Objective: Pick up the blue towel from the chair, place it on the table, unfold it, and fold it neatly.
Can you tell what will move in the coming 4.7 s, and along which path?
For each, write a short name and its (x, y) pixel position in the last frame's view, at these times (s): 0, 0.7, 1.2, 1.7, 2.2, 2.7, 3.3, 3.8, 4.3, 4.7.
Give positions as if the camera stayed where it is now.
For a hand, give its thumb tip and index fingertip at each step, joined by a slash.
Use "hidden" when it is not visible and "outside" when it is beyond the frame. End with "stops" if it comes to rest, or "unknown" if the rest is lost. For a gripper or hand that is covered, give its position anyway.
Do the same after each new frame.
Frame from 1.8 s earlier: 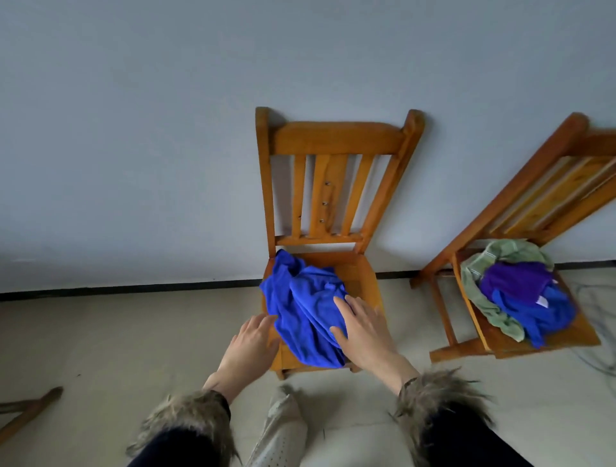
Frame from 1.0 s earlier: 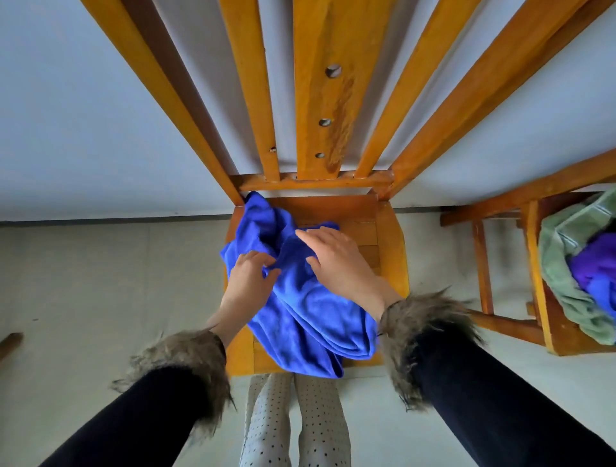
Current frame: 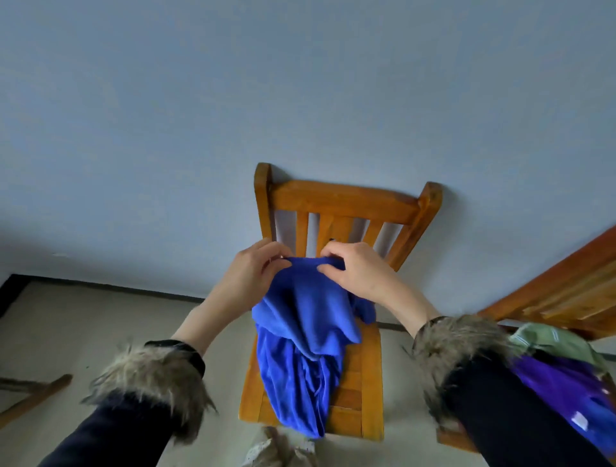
blue towel: (308, 303) outside outside outside outside outside outside outside outside outside
left hand: (284, 258)/(290, 258) outside outside unknown
right hand: (316, 264)/(317, 265) outside outside outside outside outside outside outside outside outside

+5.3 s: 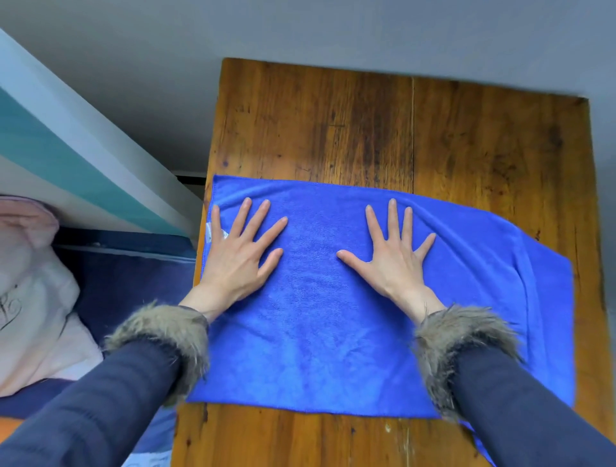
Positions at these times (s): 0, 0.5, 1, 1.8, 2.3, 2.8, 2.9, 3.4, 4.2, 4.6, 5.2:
blue towel: (371, 303) (366, 306) (374, 306) (427, 313) (431, 323) (403, 312) (407, 314) (425, 330) (316, 322) (321, 299) (396, 321)
left hand: (277, 249)/(280, 219) (279, 295)/(282, 263) (445, 352)/(442, 316) (480, 366)/(492, 309) (509, 352)/(505, 334) (542, 358)/(536, 363) (537, 357)/(540, 369) (545, 330)/(536, 343) (222, 321)/(204, 310) (298, 336)/(257, 299) (348, 293)/(353, 253)
right hand: (338, 251)/(370, 205) (351, 305)/(361, 270) (560, 333)/(558, 309) (594, 314)/(603, 310) (573, 322)/(549, 314) (562, 272)/(548, 267) (562, 270)/(552, 277) outside (296, 215)/(300, 200) (363, 261)/(356, 222) (458, 360)/(475, 301)

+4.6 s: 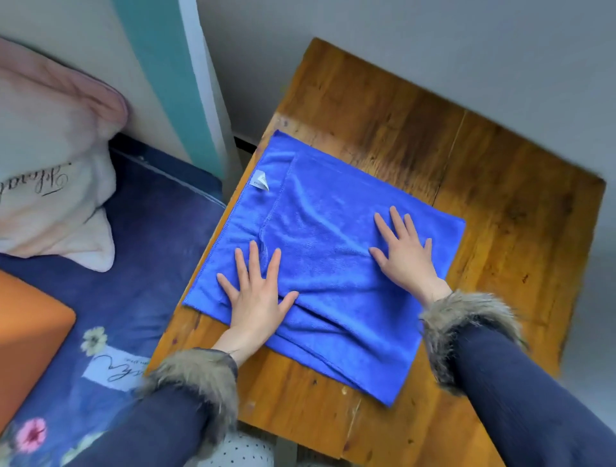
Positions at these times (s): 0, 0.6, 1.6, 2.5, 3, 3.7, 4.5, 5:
blue towel: (327, 265) (382, 307) (404, 344) (419, 338) (407, 330) (439, 346) outside outside
left hand: (298, 287)/(274, 245) (351, 269)/(366, 238) (346, 248)/(340, 245) (342, 216)/(347, 216) (343, 226)/(338, 220) (366, 219)/(366, 223) outside outside
right hand: (373, 247)/(378, 212) (423, 358)/(454, 316) (475, 280)/(487, 273) (517, 261)/(516, 255) (491, 250)/(490, 248) (565, 266)/(562, 271) outside outside

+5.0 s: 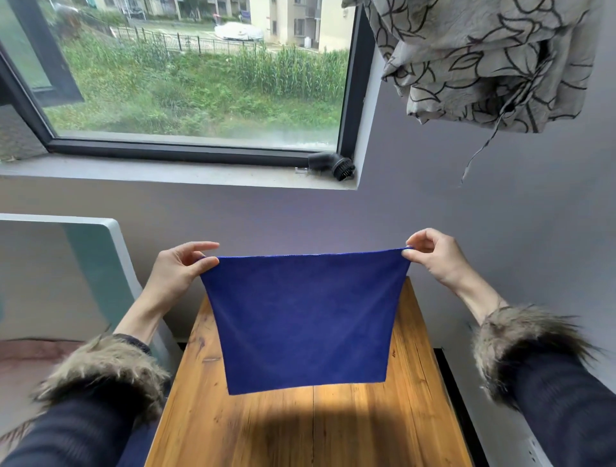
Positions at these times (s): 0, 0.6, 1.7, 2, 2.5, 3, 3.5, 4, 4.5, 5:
blue towel: (306, 320) (305, 277) (305, 403) (305, 390) stops
left hand: (217, 259)/(219, 248) (226, 230)/(226, 233) (227, 403)/(226, 405) (237, 358)/(238, 359) (244, 350)/(245, 351) (302, 388)/(302, 366) (259, 380)/(256, 359) (260, 408)/(257, 383) (236, 404)/(240, 391) (240, 396)/(235, 395)
right hand: (403, 252)/(404, 245) (397, 232)/(390, 232) (386, 399)/(387, 400) (380, 361)/(376, 360) (368, 354)/(365, 352) (320, 381)/(323, 362) (355, 377)/(364, 361) (316, 396)/(324, 371) (309, 409)/(316, 384) (290, 406)/(297, 382)

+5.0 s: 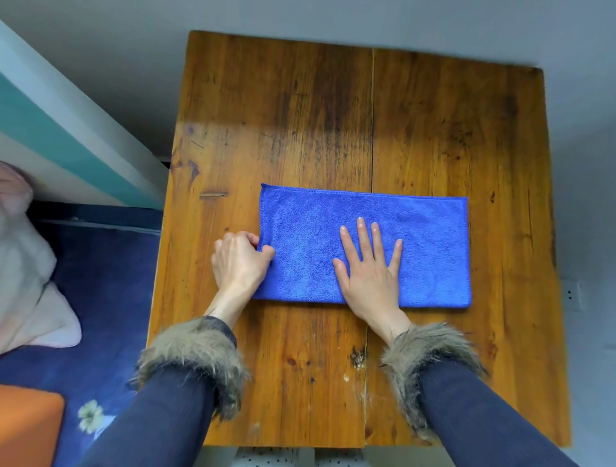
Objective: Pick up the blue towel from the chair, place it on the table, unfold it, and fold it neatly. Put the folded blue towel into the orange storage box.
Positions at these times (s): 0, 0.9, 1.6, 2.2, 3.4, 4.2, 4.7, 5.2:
blue towel: (362, 246) (434, 247) (420, 249) (419, 248) (420, 249) (417, 260) (303, 355) outside
left hand: (265, 246)/(257, 242) (448, 239)/(443, 220) (458, 248)/(464, 230) (411, 260)/(399, 226) (392, 235)/(377, 205) (385, 268)/(376, 249) (245, 397)/(219, 362) outside
right hand: (337, 260)/(346, 230) (473, 272)/(460, 261) (473, 268)/(460, 265) (463, 234)/(467, 245) (464, 240)/(467, 221) (453, 246)/(453, 247) (352, 304)/(356, 295) outside

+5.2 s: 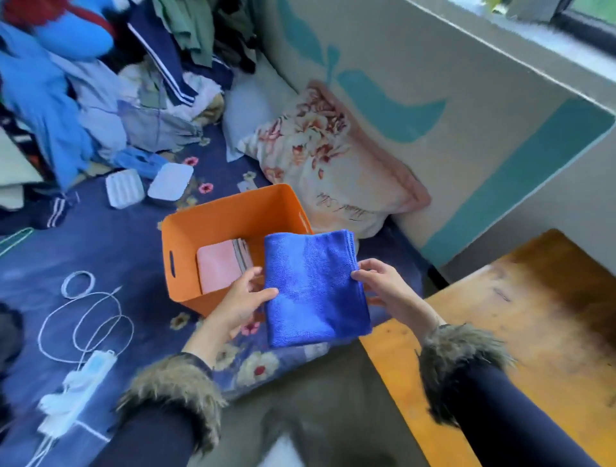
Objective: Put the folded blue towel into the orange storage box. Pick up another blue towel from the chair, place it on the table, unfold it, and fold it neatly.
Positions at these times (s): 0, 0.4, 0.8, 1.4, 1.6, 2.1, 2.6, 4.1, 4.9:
blue towel: (316, 288) (251, 243) (261, 245) (269, 252) (271, 251) (271, 257) (260, 225) hidden hidden
left hand: (277, 291)/(271, 271) (222, 249)/(217, 238) (242, 252)/(236, 244) (250, 257)/(245, 247) (268, 271)/(263, 245) (270, 275)/(262, 242) (246, 225)/(242, 209) unknown
right hand: (352, 275)/(351, 271) (278, 230)/(280, 225) (278, 231)/(280, 231) (283, 247)/(286, 235) (286, 256)/(279, 240) (284, 264)/(274, 239) (271, 216)/(278, 197) unknown

